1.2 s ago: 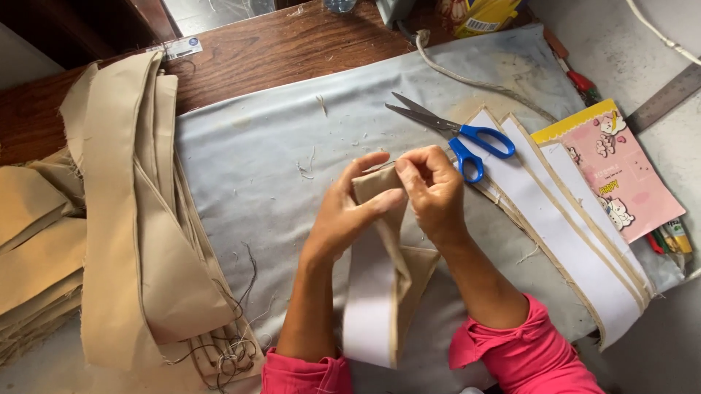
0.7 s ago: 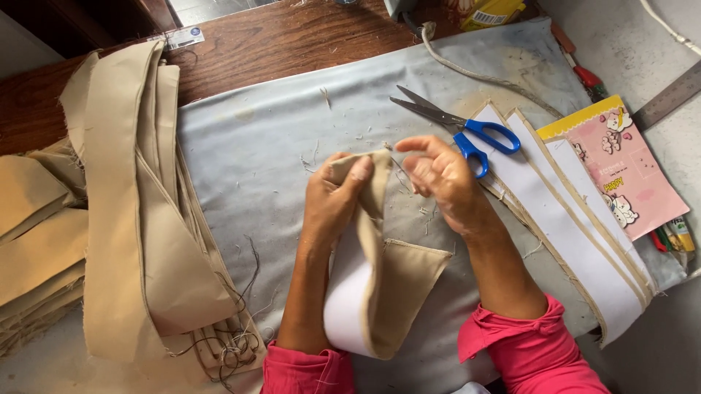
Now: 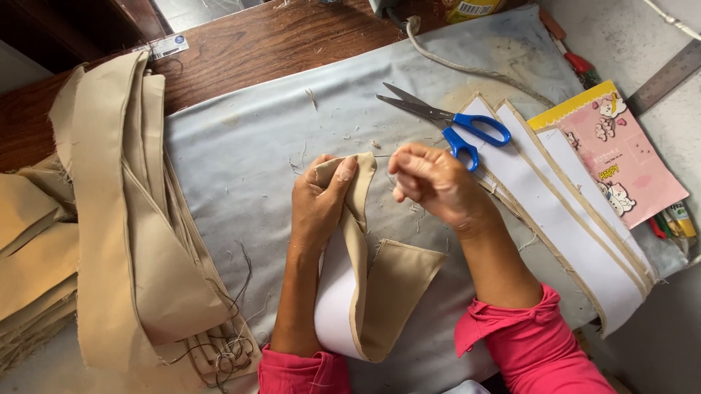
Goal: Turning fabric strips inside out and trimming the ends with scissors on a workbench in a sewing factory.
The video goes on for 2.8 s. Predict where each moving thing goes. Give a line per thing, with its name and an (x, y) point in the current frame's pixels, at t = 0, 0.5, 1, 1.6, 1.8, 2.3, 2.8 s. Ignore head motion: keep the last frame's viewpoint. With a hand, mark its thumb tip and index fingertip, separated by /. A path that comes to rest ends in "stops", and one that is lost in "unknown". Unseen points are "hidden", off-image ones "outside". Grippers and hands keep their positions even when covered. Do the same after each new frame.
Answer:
beige fabric strip with white lining: (359, 274) (374, 270) (379, 269) (335, 252) (342, 252) (415, 194) (336, 263)
left hand: (354, 160)/(355, 164) (372, 168)/(369, 179) (376, 168)/(382, 173) (267, 152)/(271, 149) (238, 160)/(242, 156) (223, 184)/(327, 182) (330, 162)/(333, 135)
right hand: (399, 156)/(387, 166) (442, 134)/(446, 139) (466, 129)/(468, 139) (355, 269)/(324, 257) (362, 277)/(356, 275) (420, 148)/(420, 123) (335, 236)/(318, 228)

